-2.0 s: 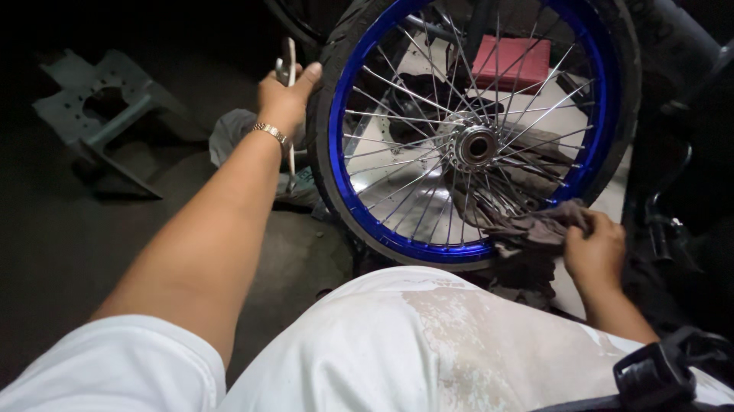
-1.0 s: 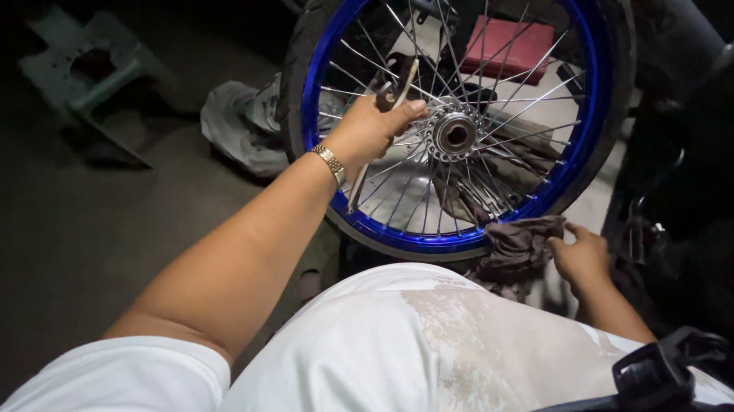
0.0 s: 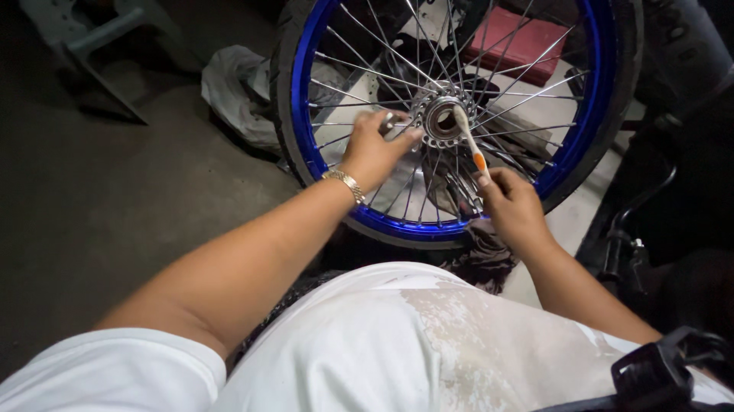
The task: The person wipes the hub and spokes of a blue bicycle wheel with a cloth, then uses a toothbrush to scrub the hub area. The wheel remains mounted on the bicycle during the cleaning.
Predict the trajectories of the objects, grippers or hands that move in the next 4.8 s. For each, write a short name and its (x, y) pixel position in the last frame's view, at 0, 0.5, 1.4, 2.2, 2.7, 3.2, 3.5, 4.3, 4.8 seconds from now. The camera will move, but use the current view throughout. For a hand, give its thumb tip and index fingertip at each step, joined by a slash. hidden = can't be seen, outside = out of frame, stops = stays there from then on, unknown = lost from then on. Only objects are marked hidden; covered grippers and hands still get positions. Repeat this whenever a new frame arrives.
white and orange toothbrush: (476, 153) (453, 148) (463, 139) (478, 132) (482, 157) (457, 135) (474, 157) (475, 131) (429, 185)
small shiny metal part: (389, 121) (381, 108) (378, 106) (376, 106) (375, 104) (373, 105) (375, 105) (378, 109) hidden
left hand: (423, 135)/(404, 122) (402, 123)/(384, 102) (399, 135)/(375, 103) (398, 136)/(373, 102) (397, 134)/(373, 100) (394, 134)/(370, 96) (397, 134)/(371, 99) (396, 137)/(371, 107) (403, 141)/(376, 112)
right hand: (479, 179)/(474, 182) (466, 165)/(465, 167) (474, 157)/(477, 148) (491, 146)/(491, 137) (502, 171)/(499, 157) (472, 150)/(475, 141) (489, 170)/(493, 161) (496, 140)/(491, 129) (460, 190)/(442, 179)

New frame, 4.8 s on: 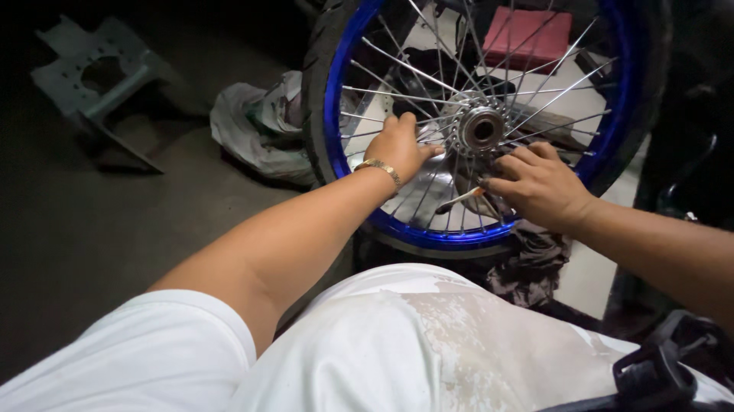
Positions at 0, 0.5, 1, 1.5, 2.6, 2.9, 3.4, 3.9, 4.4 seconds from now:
white and orange toothbrush: (473, 193) (462, 179) (445, 161) (465, 154) (512, 153) (489, 142) (530, 142) (484, 154) (500, 135)
left hand: (441, 153)/(411, 128) (448, 158)/(422, 129) (437, 152)/(415, 123) (429, 153)/(412, 120) (416, 150)/(402, 113) stops
right hand: (505, 195)/(485, 186) (493, 178)/(476, 170) (470, 160)/(450, 153) (496, 160)/(484, 144) (530, 165)/(528, 150) (505, 159)/(503, 148) (545, 158)/(543, 143) (506, 169)/(500, 156) (519, 149)/(515, 134)

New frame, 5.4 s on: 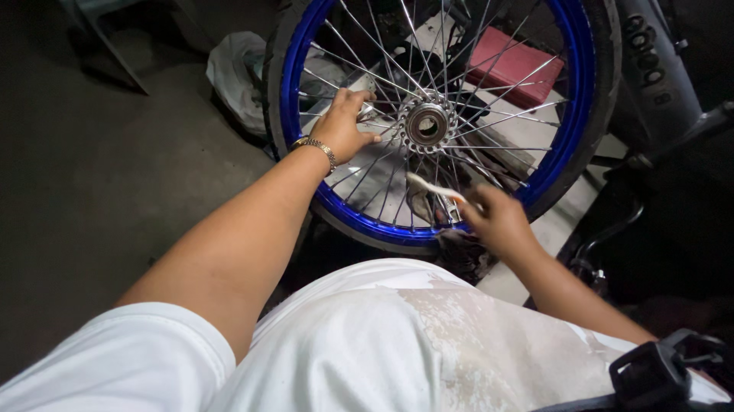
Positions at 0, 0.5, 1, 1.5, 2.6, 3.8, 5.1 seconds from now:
white and orange toothbrush: (452, 196) (484, 249) (537, 213) (426, 94) (434, 113) (444, 176) (417, 167)
gray-brown cloth: (462, 248) (467, 250) (491, 245) (434, 190) (432, 193) (437, 200) (423, 185)
left hand: (378, 142)/(372, 98) (376, 142)/(370, 100) (376, 142)/(371, 100) (377, 142)/(369, 99) (379, 146)/(372, 105) (373, 144)/(352, 105) (374, 145)/(351, 104)
right hand: (463, 210)/(468, 201) (475, 264)/(511, 247) (525, 224)/(535, 226) (434, 122)/(431, 96) (448, 142)/(435, 113) (458, 182)/(448, 155) (436, 179)/(426, 140)

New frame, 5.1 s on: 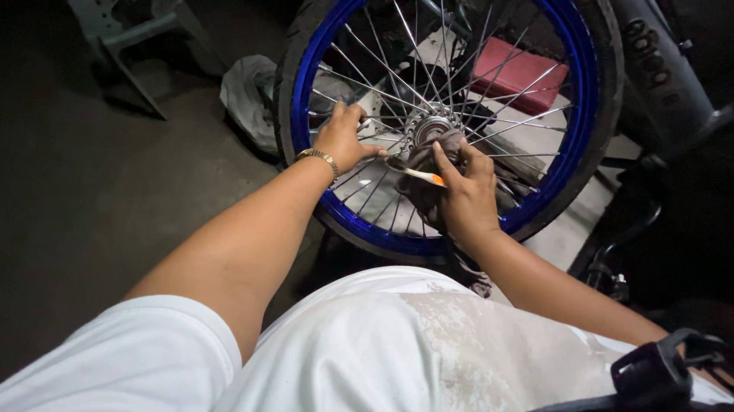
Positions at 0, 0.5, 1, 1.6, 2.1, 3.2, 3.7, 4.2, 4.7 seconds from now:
white and orange toothbrush: (427, 176) (410, 165) (415, 188) (396, 153) (421, 140) (451, 95) (412, 135) (470, 140) (458, 90)
gray-brown cloth: (431, 195) (440, 213) (437, 216) (448, 222) (447, 207) (438, 187) (418, 174) (442, 186) (441, 187)
left hand: (385, 156)/(362, 117) (385, 153)/(364, 118) (387, 156)/(364, 119) (385, 155)/(365, 117) (388, 154)/(365, 119) (394, 152)/(368, 112) (391, 148)/(370, 108) (393, 154)/(370, 105) (376, 154)/(350, 107)
right hand: (446, 188)/(435, 149) (434, 160)/(417, 132) (439, 180)/(426, 171) (420, 144)/(412, 139) (437, 140)/(423, 124) (454, 135)/(456, 106) (422, 150)/(422, 128) (476, 164)/(477, 147) (460, 115)/(463, 105)

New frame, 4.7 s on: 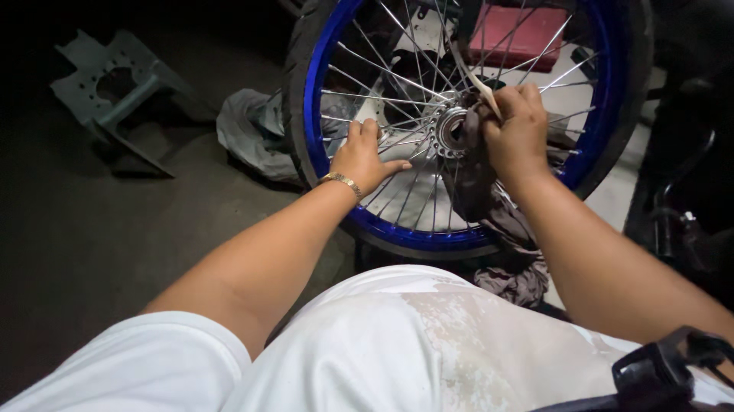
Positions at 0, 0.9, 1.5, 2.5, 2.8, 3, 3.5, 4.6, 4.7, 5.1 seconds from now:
white and orange toothbrush: (481, 88) (468, 113) (414, 149) (428, 166) (455, 118) (422, 117) (436, 158) (419, 153) (433, 156) (531, 105)
gray-brown cloth: (482, 189) (476, 196) (471, 222) (460, 215) (468, 201) (464, 205) (460, 213) (464, 221) (465, 221) (480, 203)
right hand: (487, 112)/(489, 103) (478, 133)/(484, 124) (437, 163)/(435, 146) (448, 180)/(449, 167) (469, 139)/(474, 127) (439, 139)/(441, 125) (456, 178)/(454, 161) (442, 171)/(440, 157) (454, 174)/(451, 160) (520, 126)/(533, 124)

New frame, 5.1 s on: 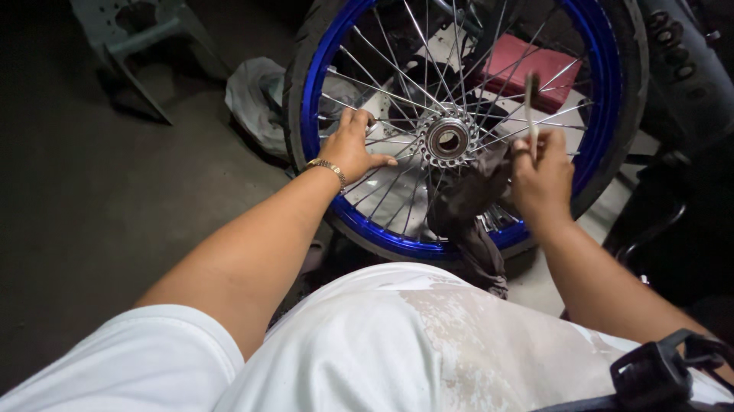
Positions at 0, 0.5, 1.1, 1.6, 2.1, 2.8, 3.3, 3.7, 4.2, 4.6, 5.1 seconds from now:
white and orange toothbrush: (531, 124) (425, 104) (431, 109) (471, 124) (507, 78) (394, 145) (420, 121) (461, 111) (480, 135) (447, 90) (399, 133)
gray-brown cloth: (466, 209) (453, 206) (454, 207) (448, 210) (457, 200) (460, 224) (460, 220) (456, 209) (441, 196) (444, 201) (438, 213)
right hand: (518, 142)/(529, 142) (436, 129)/(439, 109) (437, 133)/(450, 117) (454, 156)/(470, 157) (471, 111)/(483, 101) (421, 150)/(412, 141) (437, 136)/(432, 120) (469, 138)/(470, 121) (452, 165)/(471, 159) (449, 128)/(452, 108) (424, 154)/(414, 133)

